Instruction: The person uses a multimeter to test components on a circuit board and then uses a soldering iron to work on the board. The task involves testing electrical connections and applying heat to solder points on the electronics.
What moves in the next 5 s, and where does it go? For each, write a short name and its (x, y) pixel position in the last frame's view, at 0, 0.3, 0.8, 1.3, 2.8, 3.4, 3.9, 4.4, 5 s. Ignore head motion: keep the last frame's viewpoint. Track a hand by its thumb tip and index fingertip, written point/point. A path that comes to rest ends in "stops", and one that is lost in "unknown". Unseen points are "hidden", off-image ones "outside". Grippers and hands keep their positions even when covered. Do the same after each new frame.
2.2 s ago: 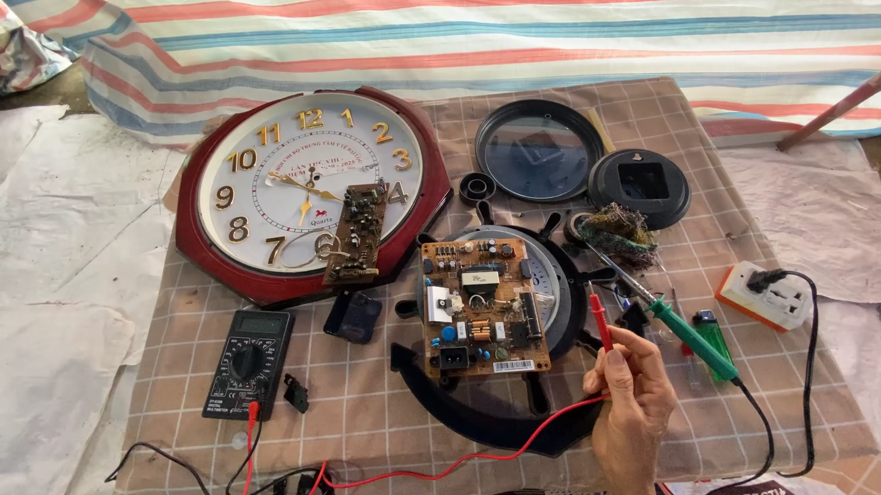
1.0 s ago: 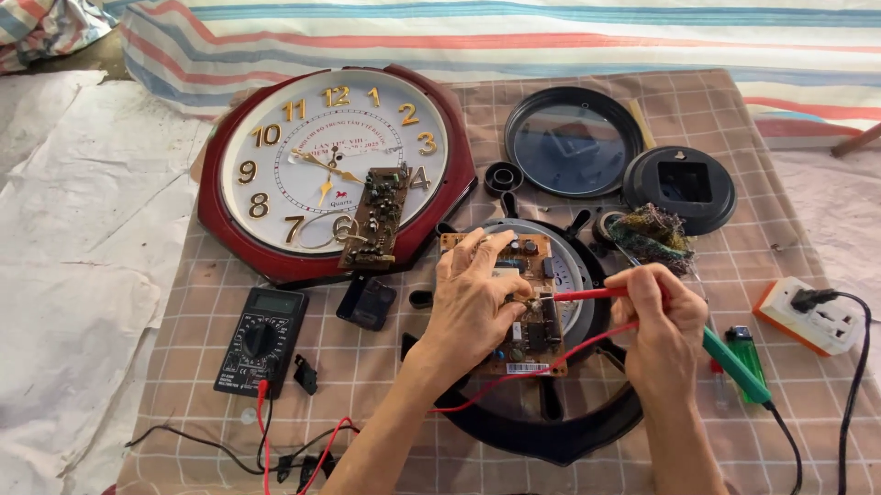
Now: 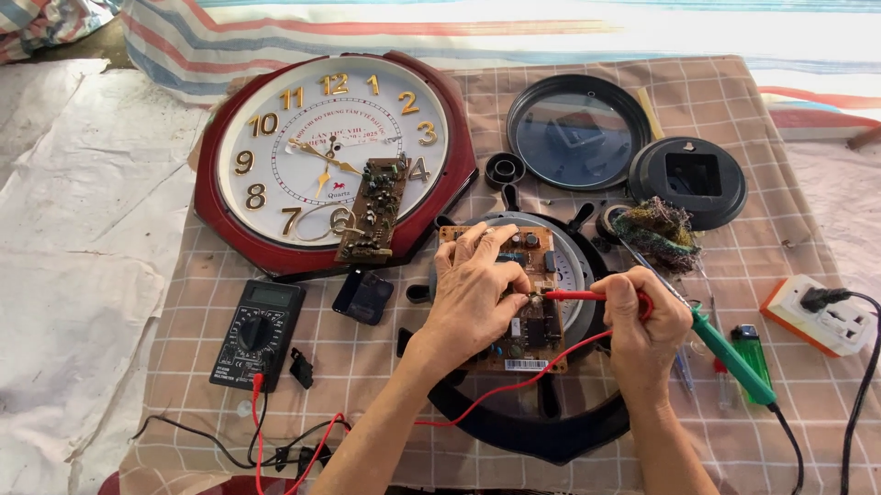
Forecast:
red multimeter test probe: (584, 296) (591, 293) (587, 294) (582, 298) (582, 304) (575, 305) (565, 291) (584, 286) (584, 292)
right hand: (617, 272)/(594, 293) (633, 270)/(605, 290) (620, 273)/(595, 294) (610, 276)/(589, 295) (607, 285)/(585, 304) (592, 290)/(578, 304) (574, 267)/(570, 290) (616, 256)/(594, 280) (611, 260)/(592, 287)

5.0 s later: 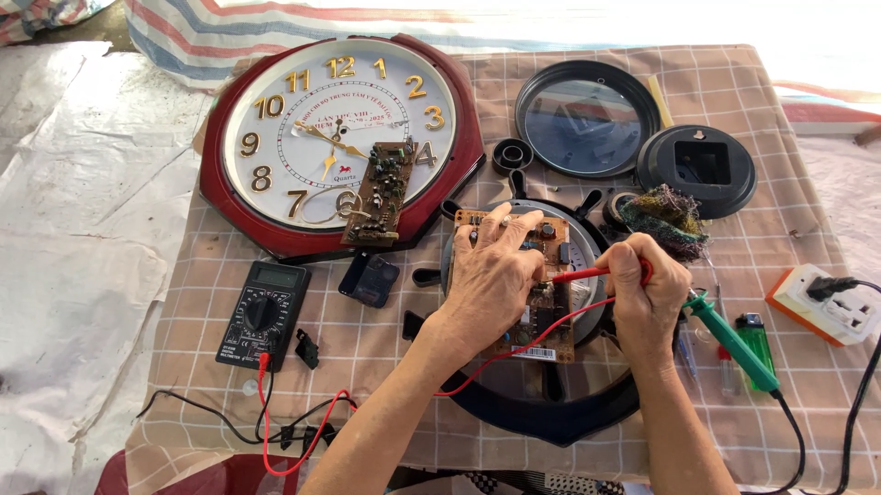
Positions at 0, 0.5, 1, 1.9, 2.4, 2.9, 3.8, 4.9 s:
left hand: (527, 280)/(533, 281) (526, 282)/(535, 282) (520, 281)/(533, 281) (552, 337)/(534, 281) stops
right hand: (619, 240)/(598, 269) (623, 246)/(599, 273) (623, 242)/(600, 271) (612, 253)/(592, 281) (605, 263)/(587, 288) (614, 264)/(594, 284) (607, 267)/(583, 288) (646, 246)/(609, 272)

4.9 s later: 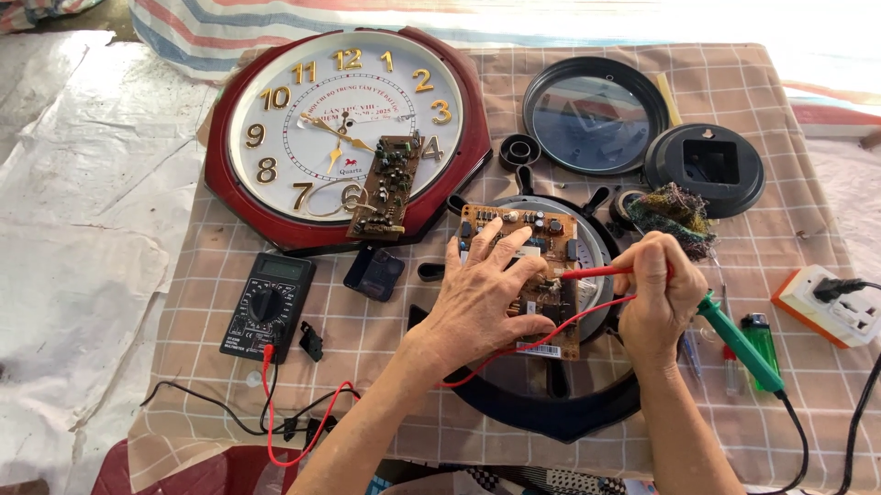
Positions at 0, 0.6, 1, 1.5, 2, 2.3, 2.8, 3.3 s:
red multimeter test probe: (600, 271) (594, 264) (590, 270) (589, 271) (617, 270) (644, 270) (640, 272) (633, 271)
left hand: (555, 329)/(541, 272) (549, 326)/(535, 278) (550, 324)/(534, 277) (268, 291)/(269, 284) (252, 314)/(252, 293) (245, 313)/(250, 294) (237, 311)/(239, 295) (237, 306)/(244, 301)
right hand: (654, 242)/(616, 268) (636, 230)/(605, 256) (620, 237)/(603, 266) (623, 239)/(611, 269) (643, 260)/(632, 271) (672, 263)/(662, 267) (660, 292)/(659, 266) (665, 257)/(651, 269)

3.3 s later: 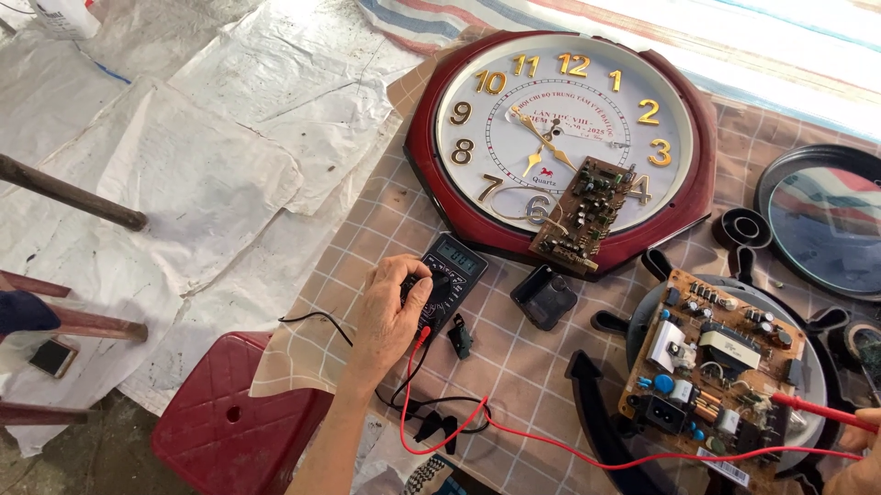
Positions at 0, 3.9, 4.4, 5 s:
left hand: (427, 283)/(429, 278) (458, 315)/(428, 294) stops
right hand: outside/(852, 420) outside/(863, 422) (869, 427)/(861, 417) outside/(863, 419)

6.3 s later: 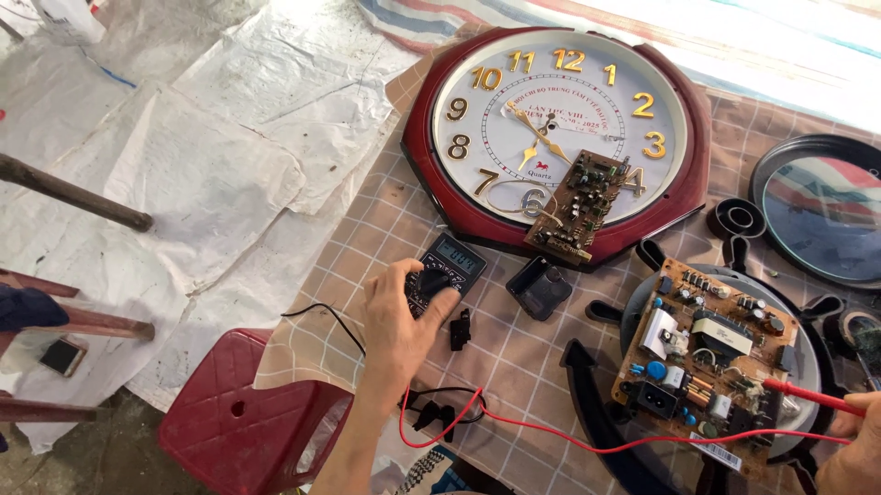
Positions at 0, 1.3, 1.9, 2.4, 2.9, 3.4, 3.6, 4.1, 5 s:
red multimeter test probe: (815, 396) (815, 399) (810, 397) (814, 397) (814, 395) (817, 399) (843, 398) (583, 402) (468, 247)
left hand: (459, 297)/(422, 270) (451, 282)/(426, 288) (447, 279)/(425, 298) (442, 296)/(440, 279) (439, 293)/(444, 279) (450, 284)/(441, 261) (539, 347)/(547, 332) (606, 428)/(636, 442) (497, 261)/(486, 220)
right hand: (875, 398)/(841, 407) outside/(842, 409) outside/(845, 407) outside/(849, 410) outside/(853, 409) outside/(859, 417) outside outside/(630, 460) outside

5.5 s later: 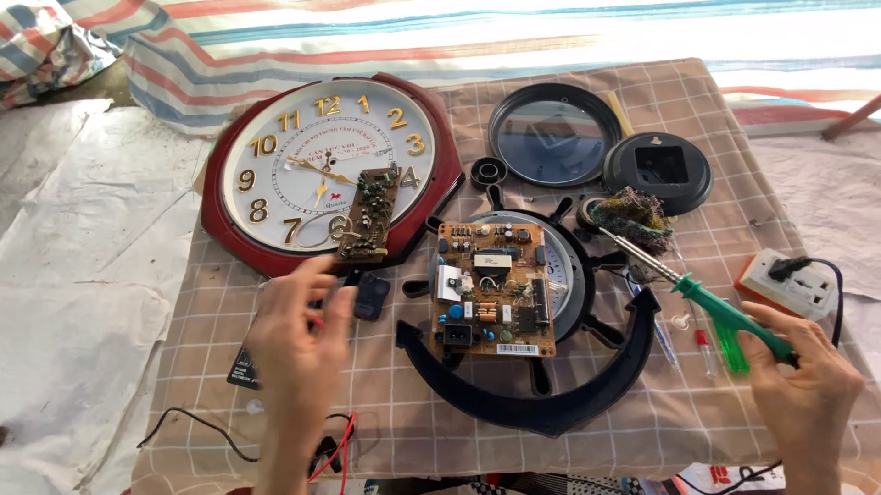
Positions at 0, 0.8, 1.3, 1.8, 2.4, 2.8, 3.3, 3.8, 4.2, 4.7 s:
green-handled soldering iron: (708, 302) (587, 309) (679, 206) (637, 210) (613, 218) (606, 220) (602, 221) (618, 221) (631, 230) (639, 232)
left hand: (349, 289)/(328, 258) (577, 306)/(598, 303) (483, 241)/(488, 242) (437, 216)/(445, 214) (437, 220)/(446, 219) (434, 219)/(444, 220) (434, 222)/(442, 220) (479, 256)/(481, 242) (481, 285)/(520, 269) (482, 289)/(521, 276)
right hand: (744, 332)/(750, 304) (666, 388)/(654, 365) (694, 195)/(663, 202) (656, 215)/(629, 231) (639, 226)/(620, 237) (636, 227)/(618, 239) (638, 224)/(622, 235) (646, 222)/(627, 234) (645, 233)/(625, 243) (651, 232)/(630, 242)

